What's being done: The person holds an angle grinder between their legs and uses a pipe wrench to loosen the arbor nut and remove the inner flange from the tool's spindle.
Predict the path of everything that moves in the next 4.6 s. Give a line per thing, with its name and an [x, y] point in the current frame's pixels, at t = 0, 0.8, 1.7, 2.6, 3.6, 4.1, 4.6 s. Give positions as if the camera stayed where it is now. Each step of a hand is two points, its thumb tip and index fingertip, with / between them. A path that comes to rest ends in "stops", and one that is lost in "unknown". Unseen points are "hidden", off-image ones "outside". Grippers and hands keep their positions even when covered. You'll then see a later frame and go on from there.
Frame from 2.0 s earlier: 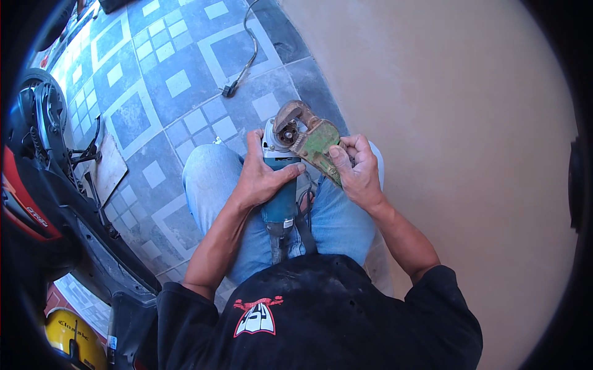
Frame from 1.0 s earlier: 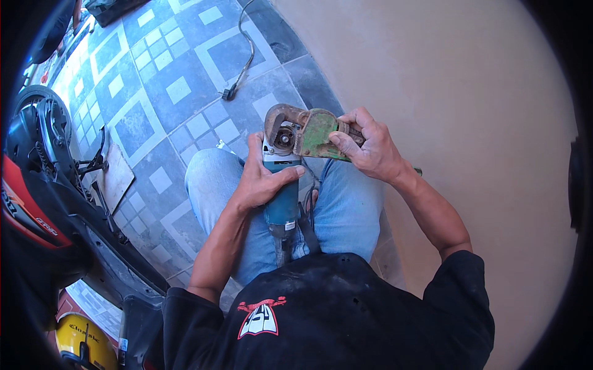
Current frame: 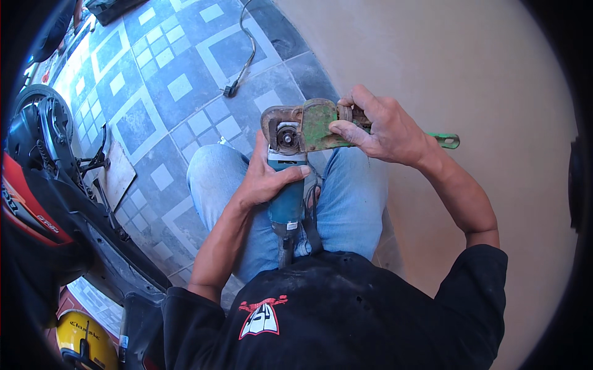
teal angle grinder: [286, 191] [287, 190] [289, 191] [290, 184] [293, 181] [279, 172] [256, 178]
rusty green pipe wrench: [347, 129] [347, 123] [344, 112] [355, 142] [330, 168] [314, 170] [292, 180]
left hand: [309, 169]/[287, 129] [306, 170]/[288, 123] [310, 171]/[289, 125] [310, 163]/[282, 131] [305, 158]/[272, 132] [289, 155]/[255, 130] [267, 159]/[227, 139]
right hand: [337, 128]/[347, 107] [334, 125]/[345, 104] [335, 117]/[336, 92] [349, 132]/[348, 123] [341, 154]/[328, 164] [326, 155]/[307, 166] [303, 156]/[284, 174]

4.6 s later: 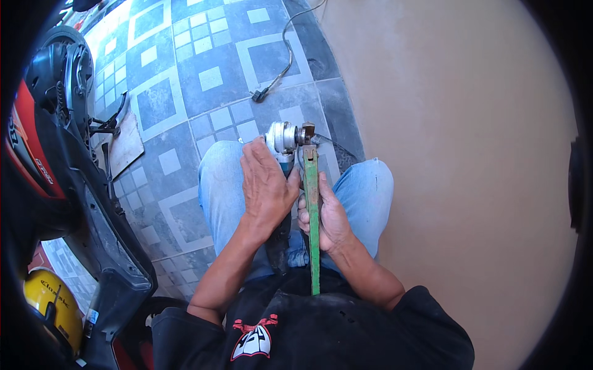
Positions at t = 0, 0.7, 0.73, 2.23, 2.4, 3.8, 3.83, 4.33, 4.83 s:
teal angle grinder: [280, 183] [269, 186] [269, 186] [277, 179] [281, 172] [278, 160] stops
rusty green pipe wrench: [311, 192] [298, 199] [297, 198] [326, 177] [356, 176] [336, 156] [335, 156] [331, 177] [331, 177]
left hand: [292, 168]/[263, 139] [280, 175]/[251, 148] [279, 176]/[250, 148] [289, 166]/[253, 134] [297, 164]/[261, 129] [286, 141]/[261, 115] [286, 141]/[261, 115] [288, 144]/[259, 115] [287, 146]/[261, 118]
right hand: [326, 173]/[305, 185] [313, 176]/[291, 194] [312, 176]/[290, 193] [343, 157]/[319, 166] [375, 160]/[354, 162] [325, 151]/[350, 133] [323, 151]/[349, 133] [318, 153]/[344, 138] [320, 158]/[345, 141]

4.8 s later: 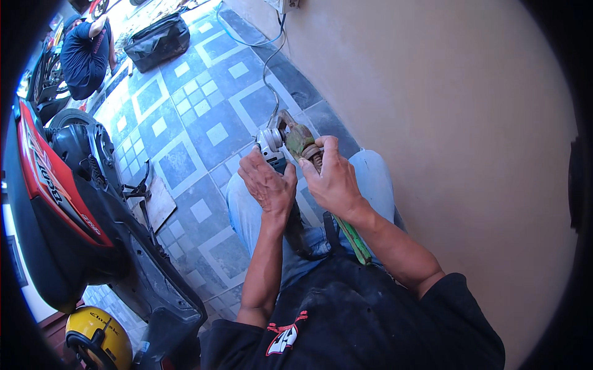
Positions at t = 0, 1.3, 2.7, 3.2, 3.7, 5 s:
rusty green pipe wrench: [319, 172] [321, 174] [314, 182] [311, 181] [310, 179] [304, 179]
right hand: [305, 161]/[320, 143] [310, 167]/[323, 149] [301, 173]/[316, 157] [295, 170]/[311, 161] [298, 164]/[308, 165] [292, 168]/[304, 163]

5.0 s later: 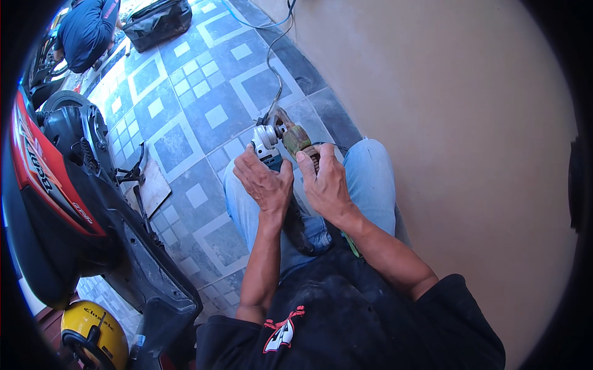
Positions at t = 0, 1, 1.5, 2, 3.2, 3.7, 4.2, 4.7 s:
teal angle grinder: [278, 174] [270, 177] [272, 178] [270, 179] [275, 189] [289, 185] [294, 191] [290, 194]
rusty green pipe wrench: [311, 169] [301, 168] [295, 169] [292, 168] [301, 158] [325, 131] [320, 110] [319, 115]
left hand: [280, 160]/[251, 145] [272, 159]/[240, 149] [270, 159]/[239, 150] [268, 160]/[237, 152] [264, 167]/[244, 152] [282, 169]/[265, 145] [285, 175]/[273, 148] [282, 181]/[268, 150]
right hand: [300, 157]/[312, 152] [288, 163]/[302, 156] [282, 164]/[295, 156] [279, 170]/[292, 157] [297, 159]/[295, 151] [323, 132]/[315, 125] [316, 105]/[301, 98] [313, 114]/[299, 107]

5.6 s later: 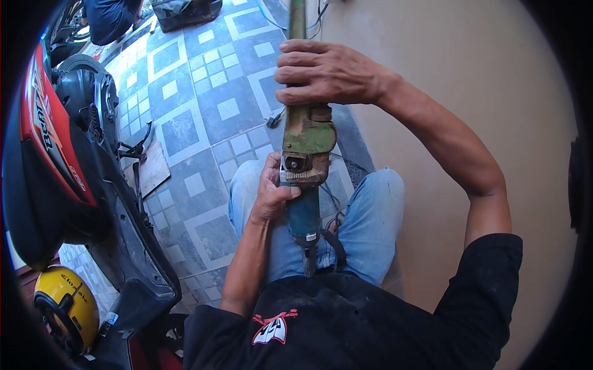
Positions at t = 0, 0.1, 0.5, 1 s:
rusty green pipe wrench: [299, 97] [293, 96] [275, 96] [269, 98]
right hand: [300, 87]/[284, 93] [295, 87]/[276, 93] [283, 91]/[263, 99] [280, 93]/[260, 109]

